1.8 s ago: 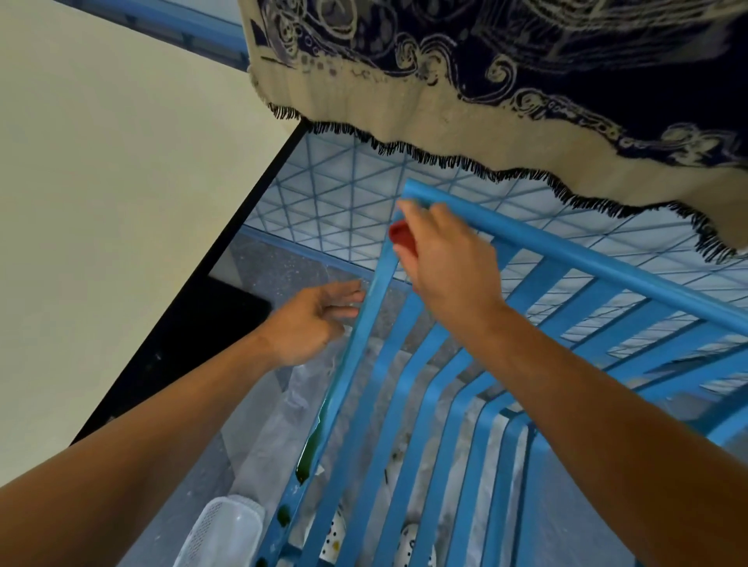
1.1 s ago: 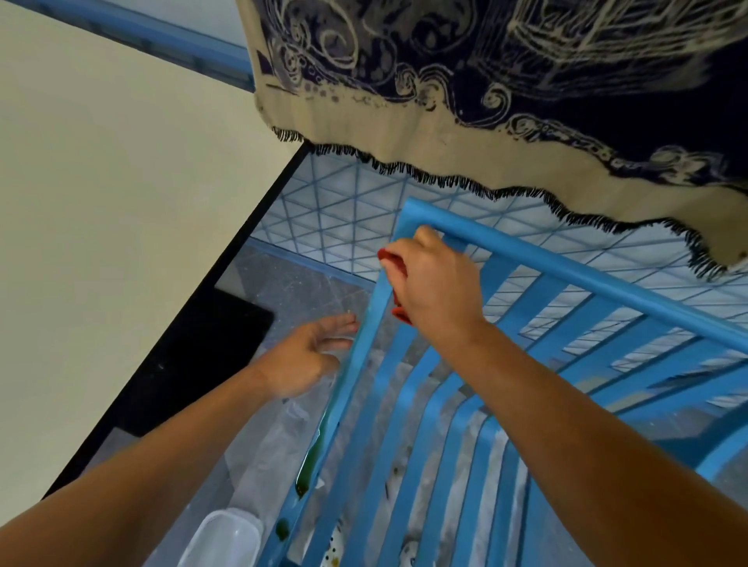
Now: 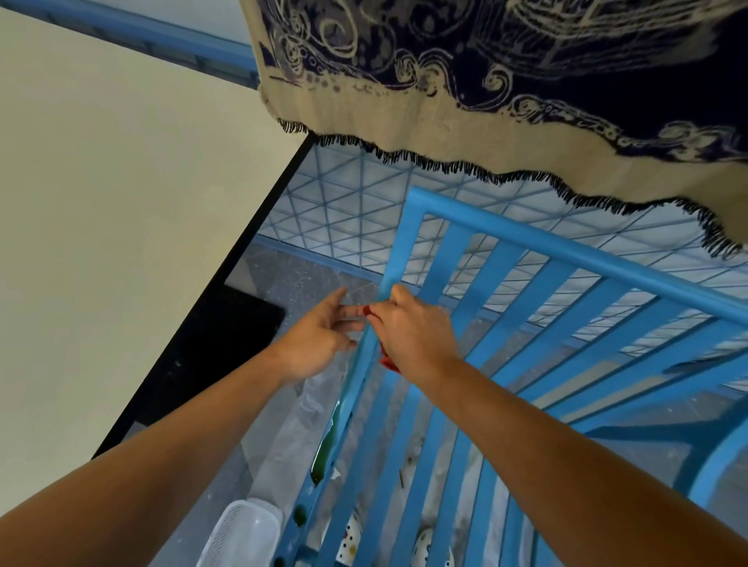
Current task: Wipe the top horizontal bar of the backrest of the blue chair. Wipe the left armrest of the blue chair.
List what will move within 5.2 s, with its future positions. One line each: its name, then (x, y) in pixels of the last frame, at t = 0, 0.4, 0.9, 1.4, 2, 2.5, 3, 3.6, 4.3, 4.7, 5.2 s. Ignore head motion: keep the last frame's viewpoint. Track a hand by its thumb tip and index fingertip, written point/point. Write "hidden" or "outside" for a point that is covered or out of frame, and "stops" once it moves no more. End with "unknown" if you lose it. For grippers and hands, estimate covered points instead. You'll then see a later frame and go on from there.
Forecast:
red cloth: (382, 341) (404, 291) (397, 323) (387, 356) (389, 354) (373, 397) (358, 434) (349, 453) (351, 452) (361, 459) (357, 479)
left hand: (345, 352)/(342, 290) (367, 332)/(381, 301) (344, 363)/(365, 338) (339, 387)/(356, 360) (335, 397)/(353, 364) (327, 410)/(351, 377) (315, 410)/(344, 394) (307, 428)/(337, 405) (305, 437)/(337, 409) (310, 443)/(332, 412) (317, 469)/(329, 428)
right hand: (383, 359)/(387, 330) (396, 257)/(408, 260) (386, 279)/(390, 282) (368, 312)/(371, 315) (367, 314)/(370, 314) (353, 361)/(358, 360) (341, 401)/(347, 397) (335, 411)/(339, 406) (335, 410)/(340, 405) (349, 420)/(350, 409) (366, 442)/(363, 423)

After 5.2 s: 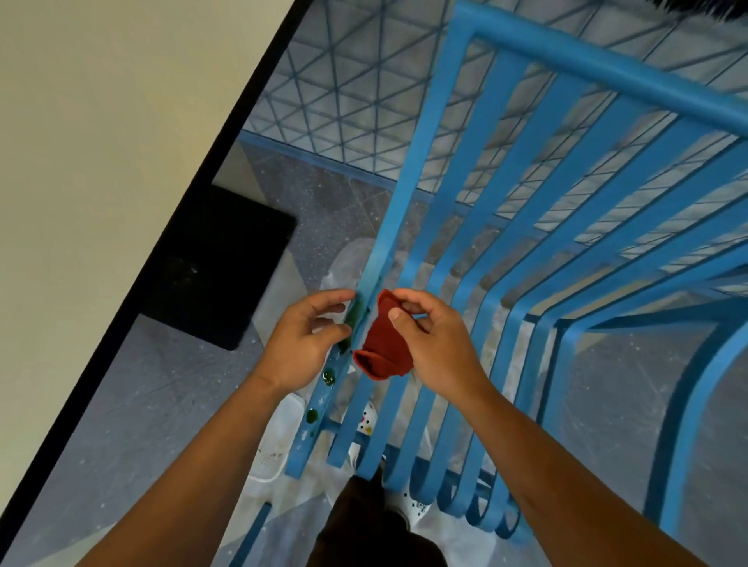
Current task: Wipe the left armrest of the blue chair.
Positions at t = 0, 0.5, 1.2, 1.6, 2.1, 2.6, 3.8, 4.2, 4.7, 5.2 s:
red cloth: (385, 341) (400, 380) (289, 494) (260, 504) (270, 508) (276, 469) (276, 470) (277, 483) (284, 481) (279, 476)
left hand: (346, 331)/(356, 297) (417, 399)/(404, 335) (286, 496)/(296, 446) (262, 506)/(266, 457) (298, 498)/(292, 485) (295, 441)/(277, 437) (296, 451)/(297, 432) (291, 464)/(292, 448) (312, 458)/(312, 436) (286, 463)/(298, 431)
right hand: (393, 308)/(391, 292) (455, 352)/(421, 346) (423, 430)/(409, 405) (397, 440)/(385, 422) (332, 454)/(325, 444) (348, 439)/(341, 431) (308, 464)/(301, 448) (322, 453)/(312, 445) (355, 434)/(340, 434) (352, 433)/(338, 432)

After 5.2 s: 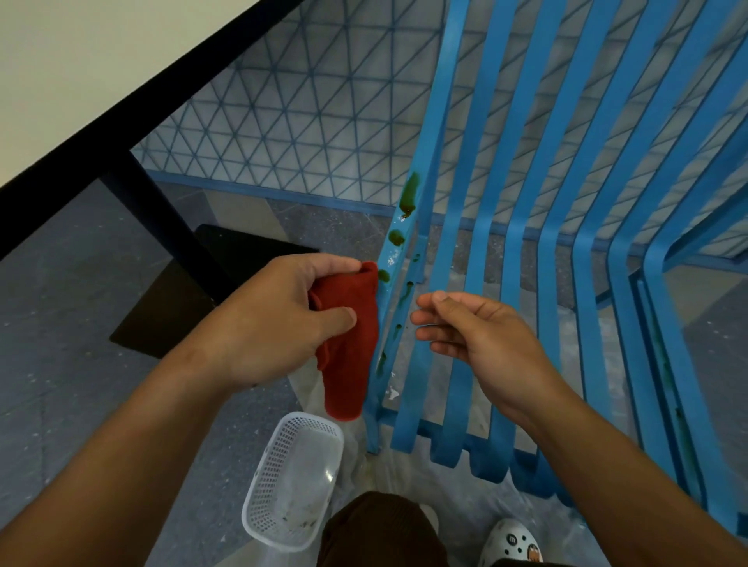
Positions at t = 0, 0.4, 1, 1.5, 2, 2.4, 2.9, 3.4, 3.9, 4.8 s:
red cloth: (349, 337) (366, 322) (361, 328) (372, 301) (377, 293) (371, 318) (386, 272) (384, 288) (383, 299) (409, 264)
left hand: (360, 308)/(373, 263) (390, 271)/(389, 252) (378, 280)/(369, 263) (396, 247)/(381, 245) (409, 240)/(387, 234) (397, 269)/(376, 263) (419, 222)/(390, 222) (413, 230)/(384, 230) (397, 235)/(376, 245) (358, 258)/(376, 239)
right hand: (437, 297)/(418, 305) (399, 315)/(387, 311) (402, 301)/(387, 302) (407, 250)/(393, 255) (405, 247)/(398, 247) (407, 252)/(400, 247) (419, 243)/(397, 252) (425, 248)/(402, 256) (429, 236)/(421, 221) (390, 265)/(404, 222)

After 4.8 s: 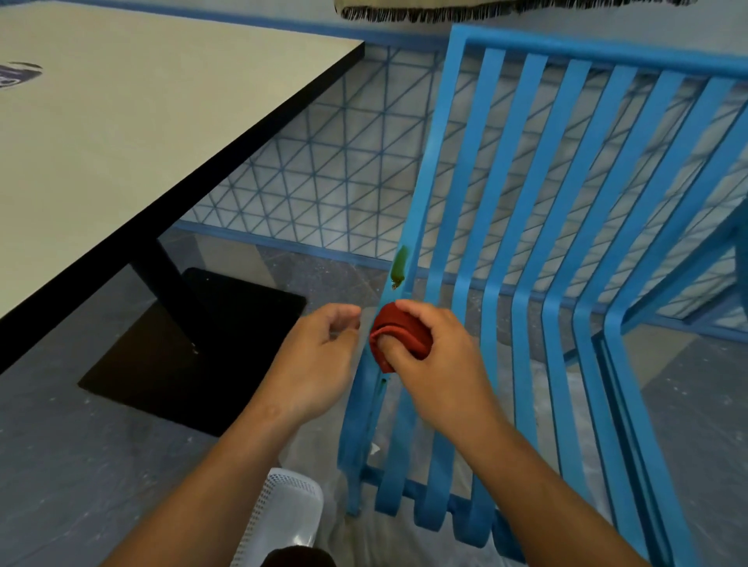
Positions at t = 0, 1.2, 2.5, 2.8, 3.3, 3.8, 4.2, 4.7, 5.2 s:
red cloth: (400, 333) (406, 303) (406, 282) (402, 252) (398, 240) (394, 269) (412, 188) (402, 248) (404, 226)
left hand: (354, 325)/(370, 308) (375, 311)/(393, 302) (389, 305)/(393, 295) (388, 300)/(391, 284) (375, 297)/(382, 285) (377, 292)/(379, 270) (386, 295)/(393, 270) (385, 300)/(394, 280) (367, 300)/(382, 296)
right hand: (383, 333)/(395, 295) (389, 297)/(393, 281) (389, 281)/(391, 270) (388, 250)/(394, 248) (385, 238)/(393, 226) (378, 265)/(381, 252) (399, 189)/(408, 181) (388, 246)/(391, 236) (393, 226)/(404, 226)

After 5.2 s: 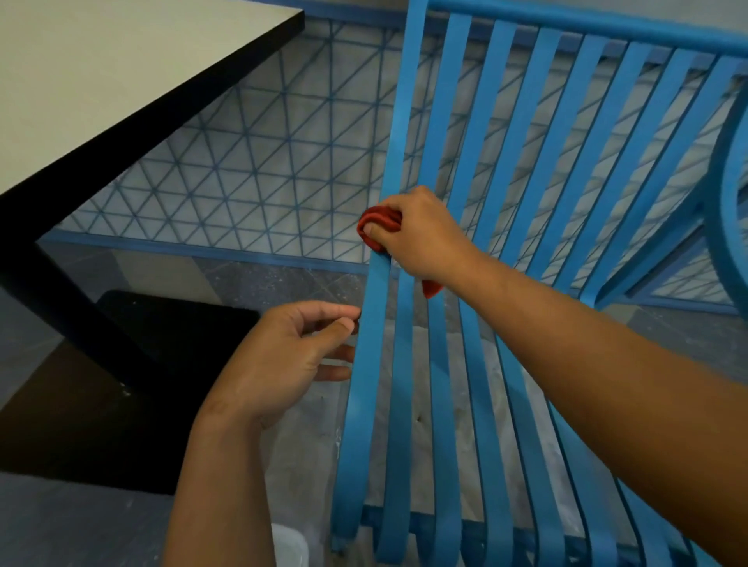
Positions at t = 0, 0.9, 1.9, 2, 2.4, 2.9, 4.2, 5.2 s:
red cloth: (379, 223) (389, 217) (380, 258) (382, 227) (387, 145) (383, 251) (372, 369) (356, 481)
left hand: (349, 319)/(367, 313) (366, 303)/(378, 286) (372, 313)/(375, 289) (372, 314)/(377, 289) (369, 316)/(374, 293) (370, 313)/(374, 290) (317, 411)/(342, 400) (266, 424)/(340, 464)
right hand: (366, 224)/(378, 223) (374, 217)/(379, 213) (364, 257)/(366, 253) (368, 226)/(372, 218) (380, 145)/(386, 135) (367, 251)/(366, 236) (353, 374)/(351, 344) (330, 500)/(342, 448)

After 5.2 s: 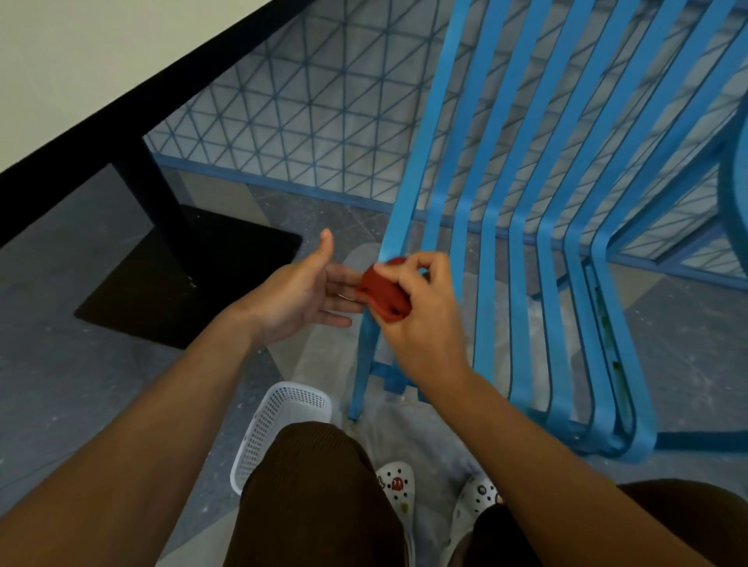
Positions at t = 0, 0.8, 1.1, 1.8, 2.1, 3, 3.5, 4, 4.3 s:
red cloth: (386, 290) (375, 340) (381, 313) (390, 279) (381, 314) (358, 346) (361, 328) (352, 365) (352, 350)
left hand: (332, 233)/(374, 286) (356, 294)/(374, 291) (351, 292)/(369, 293) (363, 280)/(374, 291) (369, 313)/(370, 288) (364, 346)/(357, 321) (377, 314)/(367, 287) (364, 366)/(360, 344) (368, 350)/(360, 320)
right hand: (367, 300)/(378, 267) (360, 349)/(369, 314) (363, 320)/(374, 286) (363, 282)/(403, 271) (386, 336)/(370, 280) (379, 286)/(376, 291) (378, 289)/(380, 300) stops

